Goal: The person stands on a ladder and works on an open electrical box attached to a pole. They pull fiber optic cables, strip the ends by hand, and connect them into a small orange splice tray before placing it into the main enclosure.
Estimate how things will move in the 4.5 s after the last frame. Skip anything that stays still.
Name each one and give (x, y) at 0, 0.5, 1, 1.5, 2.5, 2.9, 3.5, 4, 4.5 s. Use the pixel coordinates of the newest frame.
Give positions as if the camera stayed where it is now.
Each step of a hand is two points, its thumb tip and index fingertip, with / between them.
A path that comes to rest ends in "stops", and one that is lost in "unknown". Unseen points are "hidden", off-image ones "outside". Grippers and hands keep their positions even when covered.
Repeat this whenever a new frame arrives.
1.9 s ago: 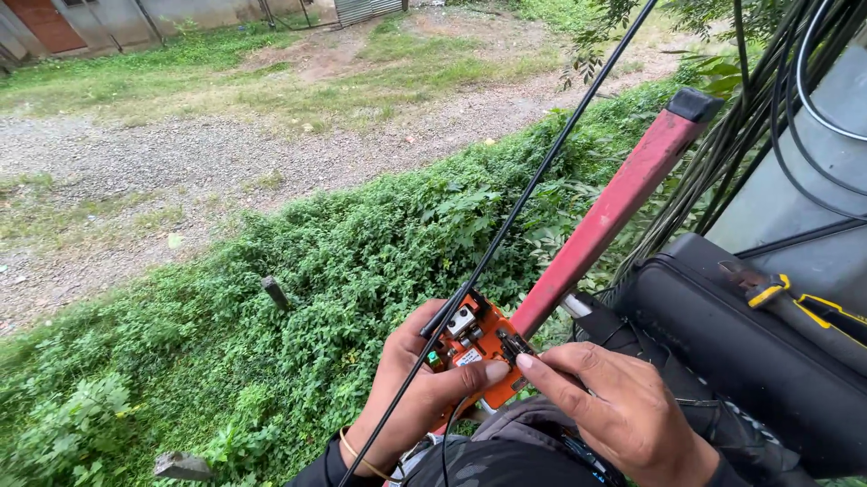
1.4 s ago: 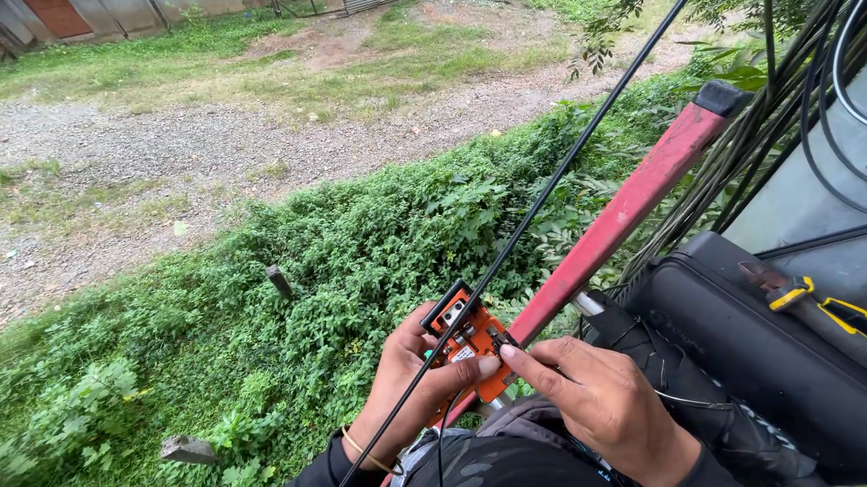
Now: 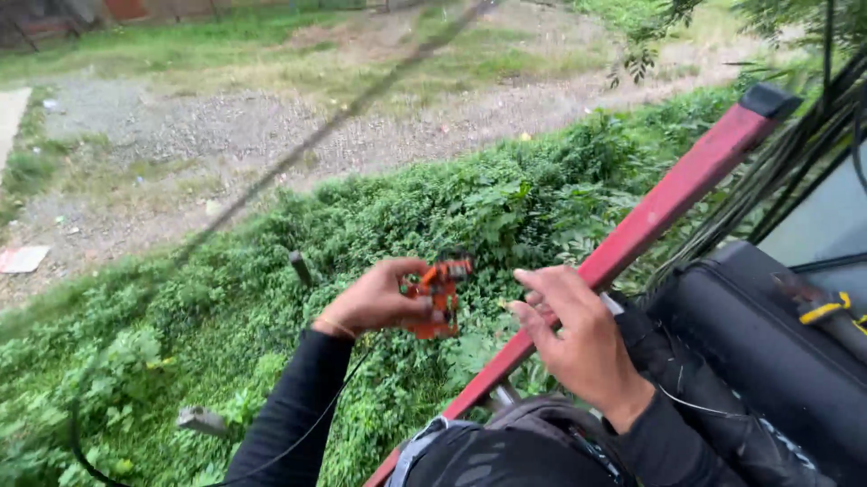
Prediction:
orange fiber cleaver: (435, 298) (506, 344) outside (604, 457) (595, 461) stops
slim orange fiber holder: (431, 329) (482, 370) (444, 374) (542, 359) (547, 348) (539, 351) (522, 320) (522, 328) (563, 382)
green fiber connector: hidden (460, 327) hidden hidden hidden hidden hidden (482, 348) (509, 372)
thin fiber optic drop cable: (349, 376) (395, 382) (402, 417) (491, 411) (486, 415) (491, 407) (537, 416) (546, 454) (653, 483)
left hand: (426, 305)/(428, 284) (499, 370)/(506, 314) (464, 368)/(461, 378) (544, 361)/(538, 359) (552, 359)/(538, 357) (544, 354)/(534, 354) (515, 324)/(514, 325) (513, 319)/(506, 326) (546, 363)/(542, 345)
right hand: (516, 309)/(519, 276) (526, 293)/(516, 297) (682, 468)/(672, 458) (606, 460)/(621, 432) outside/(612, 446) outside/(625, 479) (533, 351)/(541, 327) (544, 357)/(555, 344) (676, 411)/(688, 407)

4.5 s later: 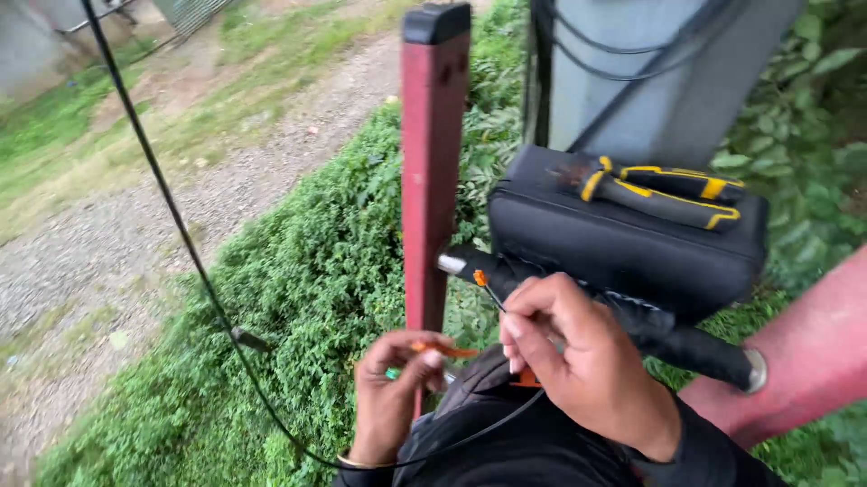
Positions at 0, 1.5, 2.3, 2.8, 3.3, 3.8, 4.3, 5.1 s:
green fiber connector: (393, 373) (444, 335) (434, 307) (449, 316) (440, 318) (430, 320) (428, 316) (392, 313)
thin fiber optic drop cable: (512, 413) (546, 440) (492, 421) (482, 409) (482, 414) (474, 408) (470, 412) (469, 430)
left hand: (421, 344)/(411, 330) (492, 353)/(494, 319) (403, 278)/(429, 273) (412, 307)/(458, 298) (449, 335)/(448, 298) (423, 329)/(423, 312) (421, 326)/(425, 317) (385, 314)/(387, 308)
right hand: (506, 338)/(513, 328) (537, 361)/(535, 351) (496, 341)/(507, 317) (478, 331)/(471, 315) (481, 326)/(469, 319) (468, 330)/(462, 316) (461, 335)/(457, 319) (457, 333)/(451, 313)

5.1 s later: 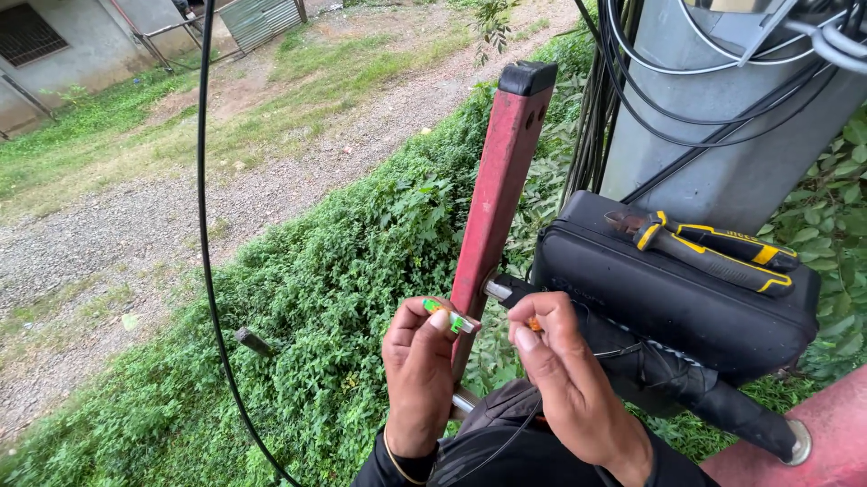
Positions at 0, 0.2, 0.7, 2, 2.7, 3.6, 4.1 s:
green fiber connector: (450, 317) (434, 313) (429, 318) (438, 320) (444, 322) (459, 329) (457, 327)
thin fiber optic drop cable: (518, 433) (514, 430) (525, 436) (517, 454) (520, 450) stops
left hand: (444, 316)/(445, 311) (426, 311)/(428, 308) (421, 316)/(422, 312) (425, 318)/(425, 316) (432, 321)/(431, 318) (451, 329)/(452, 324) (451, 328)/(452, 322)
right hand: (515, 341)/(510, 323) (524, 331)/(510, 319) (544, 322)/(522, 320) (490, 351)/(483, 356) (487, 348)/(482, 354) (493, 346)/(484, 346) (493, 347)/(485, 348)

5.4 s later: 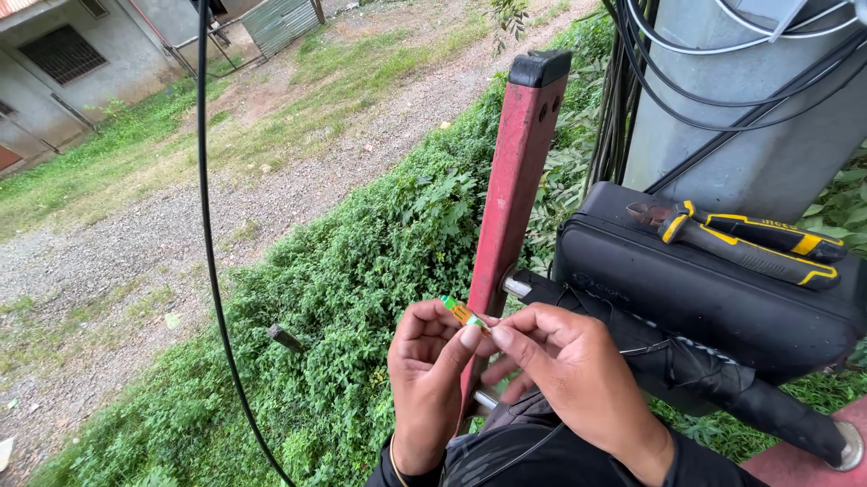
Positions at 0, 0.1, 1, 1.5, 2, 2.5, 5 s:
green fiber connector: (465, 314) (469, 316) (483, 320) (482, 332) (478, 314) (526, 365) hidden
thin fiber optic drop cable: (536, 445) (538, 446) (541, 437) (529, 451) (504, 369) (528, 353) hidden
left hand: (476, 332)/(459, 308) (473, 329)/(455, 298) (490, 336)/(469, 292) (500, 349)/(469, 290) (490, 336)/(476, 282) (530, 376)/(523, 352) unknown
right hand: (503, 333)/(489, 333) (504, 334)/(489, 333) (510, 333)/(499, 336) (519, 348)/(500, 342) (501, 331)/(513, 315) (541, 340)/(546, 338) unknown

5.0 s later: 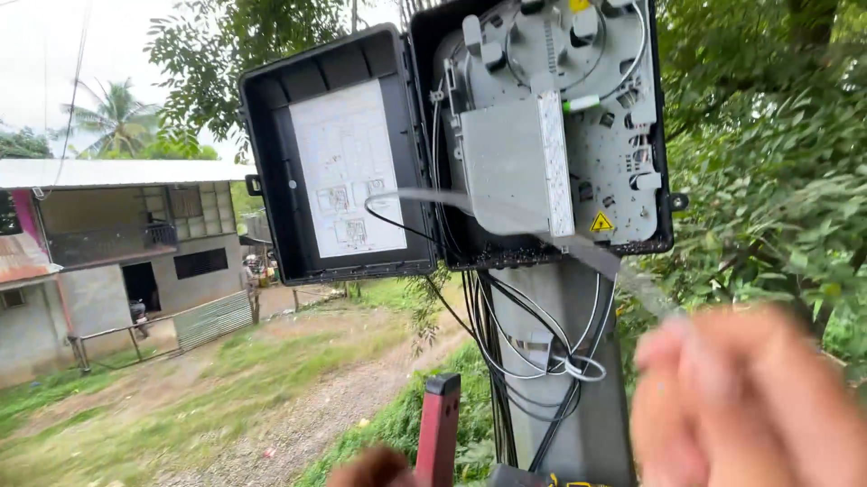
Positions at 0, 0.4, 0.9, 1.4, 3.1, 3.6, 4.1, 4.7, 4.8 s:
green fiber connector: hidden hidden hidden hidden hidden hidden outside (861, 134) (865, 171)
thin fiber optic drop cable: (569, 243) outside outside outside (488, 123) (590, 17) outside outside outside
right hand: (674, 353)/(641, 352) outside outside (570, 6)/outside outside unknown

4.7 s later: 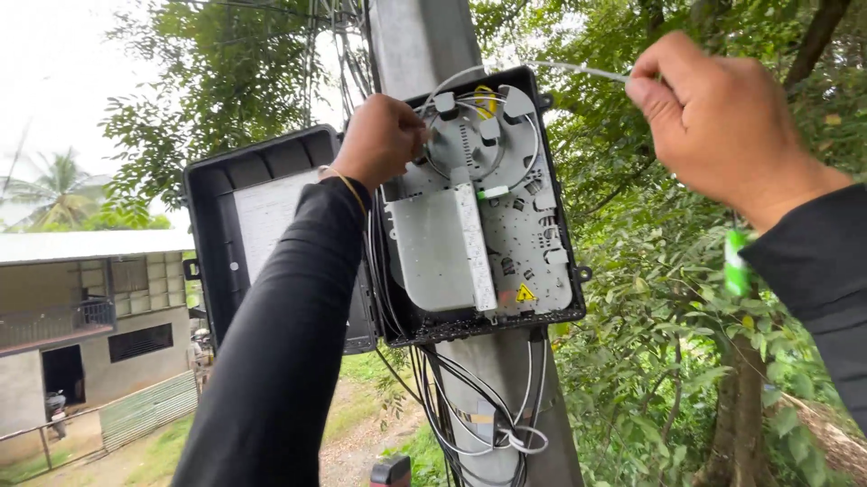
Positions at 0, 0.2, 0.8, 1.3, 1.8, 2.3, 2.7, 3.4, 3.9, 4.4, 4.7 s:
green fiber connector: (736, 261) (744, 288) (709, 346) (418, 351) (473, 248) (529, 143) (574, 59) (501, 205) (507, 197) (520, 217) (533, 210)
thin fiber optic drop cable: (542, 64) (538, 77) (530, 134) (497, 216) (425, 42) (449, 79) (467, 76) (497, 126) (516, 118) stops
left hand: (427, 128)/(422, 140) (432, 129)/(421, 125) (429, 116)/(435, 119) (491, 240)/(480, 205) (423, 83)/(432, 97) (440, 106)/(442, 112) (441, 110)/(440, 102) (451, 147)/(458, 130) (460, 151)/(475, 124) stops
right hand: (627, 84)/(645, 82) (627, 108)/(639, 108) (582, 188)/(585, 184) (488, 177)/(482, 157) (472, 10)/(452, 5) (557, 67)/(541, 50) (573, 66)/(566, 44) (512, 211)/(513, 197) (512, 205)/(508, 184) (497, 214)/(496, 199) (502, 207)/(511, 196)

